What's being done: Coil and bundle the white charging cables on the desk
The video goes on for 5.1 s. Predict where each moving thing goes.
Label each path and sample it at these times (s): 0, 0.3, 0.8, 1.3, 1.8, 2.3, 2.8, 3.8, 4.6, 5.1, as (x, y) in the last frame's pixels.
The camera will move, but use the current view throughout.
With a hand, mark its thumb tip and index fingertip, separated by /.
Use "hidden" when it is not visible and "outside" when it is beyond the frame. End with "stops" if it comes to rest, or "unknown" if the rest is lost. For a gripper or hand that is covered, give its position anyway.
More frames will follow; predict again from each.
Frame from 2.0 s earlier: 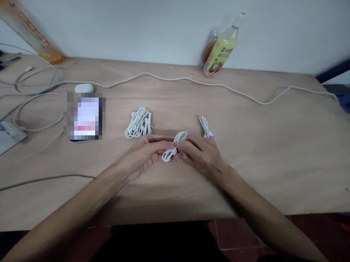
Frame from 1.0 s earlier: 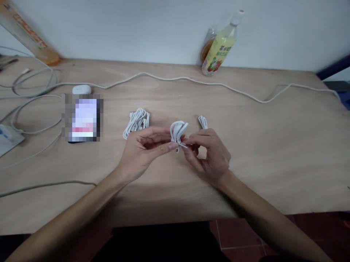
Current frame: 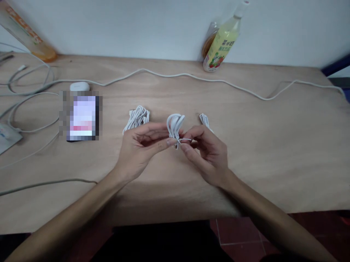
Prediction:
coiled white charging cable: (176, 130) (177, 131) (175, 132) (175, 140) (173, 131) (173, 134) (174, 134) (176, 141) (174, 133) (176, 135)
left hand: (180, 141)/(174, 128) (182, 140)/(176, 130) (179, 138)/(178, 129) (178, 141)/(177, 135) (179, 138)/(175, 128) (181, 140)/(175, 130) (182, 141)/(178, 131) (179, 142)/(180, 136) (180, 139)/(176, 127) (180, 139)/(179, 131)
right hand: (179, 147)/(183, 146) (179, 146)/(182, 147) (184, 141)/(173, 143) (183, 143)/(173, 150) (177, 138)/(178, 140) (179, 139)/(178, 144) (176, 139)/(181, 135) (186, 141)/(178, 146) (177, 138)/(180, 143) (178, 138)/(182, 142)

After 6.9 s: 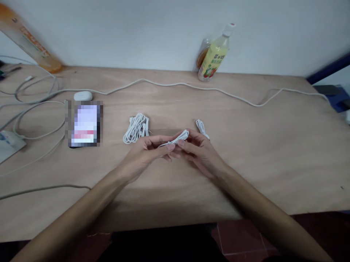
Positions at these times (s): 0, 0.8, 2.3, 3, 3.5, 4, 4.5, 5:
coiled white charging cable: (175, 141) (169, 136) (170, 134) (164, 133) (167, 134) (167, 135) (168, 135) (171, 135)
left hand: (179, 146)/(183, 141) (172, 139)/(168, 126) (173, 139)/(174, 137) (171, 137)/(170, 140) (171, 138)/(172, 139) (174, 141)/(175, 139) (174, 137)/(176, 137) (174, 138)/(176, 141)
right hand: (174, 141)/(174, 142) (181, 133)/(179, 140) (170, 147)/(168, 141) unknown

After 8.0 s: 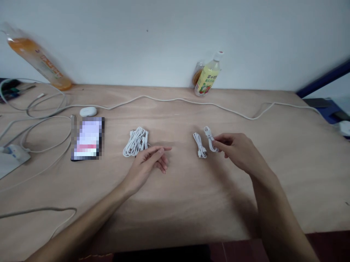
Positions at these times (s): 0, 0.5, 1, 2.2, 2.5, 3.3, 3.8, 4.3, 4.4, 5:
coiled white charging cable: (211, 139) (206, 144) stops
left hand: (167, 150)/(172, 149) (168, 150)/(172, 151) (168, 152)/(172, 153) (144, 145)/(144, 140) (154, 146)/(152, 137) (159, 142)/(163, 145) (160, 142)/(164, 149) (165, 143)/(165, 152) (165, 144)/(165, 153) (167, 146)/(165, 152)
right hand: (210, 141)/(209, 147) (207, 143)/(211, 153) (209, 138)/(209, 143) (152, 147)/(158, 146) (156, 148)/(162, 147) (158, 148)/(159, 141) (160, 149)/(163, 144) (162, 151)/(160, 149) (164, 151)/(160, 151) (164, 148)/(164, 158)

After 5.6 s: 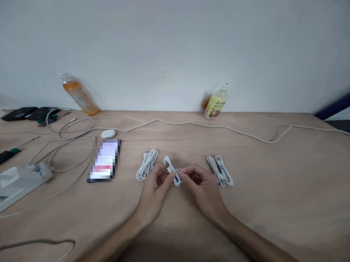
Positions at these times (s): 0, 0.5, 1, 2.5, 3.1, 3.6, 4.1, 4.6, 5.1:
coiled white charging cable: (172, 171) (177, 173) (179, 175) (175, 171) (178, 180) stops
left hand: (180, 170)/(174, 178) (182, 174)/(180, 177) (183, 174)/(184, 176) (188, 178)/(182, 167) (180, 185)/(183, 164) (180, 181)/(179, 174) (179, 173)/(179, 178) (179, 173)/(177, 182) (175, 174)/(176, 182)
right hand: (178, 172)/(178, 177) (183, 168)/(184, 175) (183, 169)/(185, 176) (180, 173)/(181, 179) (184, 173)/(183, 178) (188, 167)/(191, 172) (182, 174)/(182, 176) (179, 176)/(178, 178) (176, 177)/(179, 181)

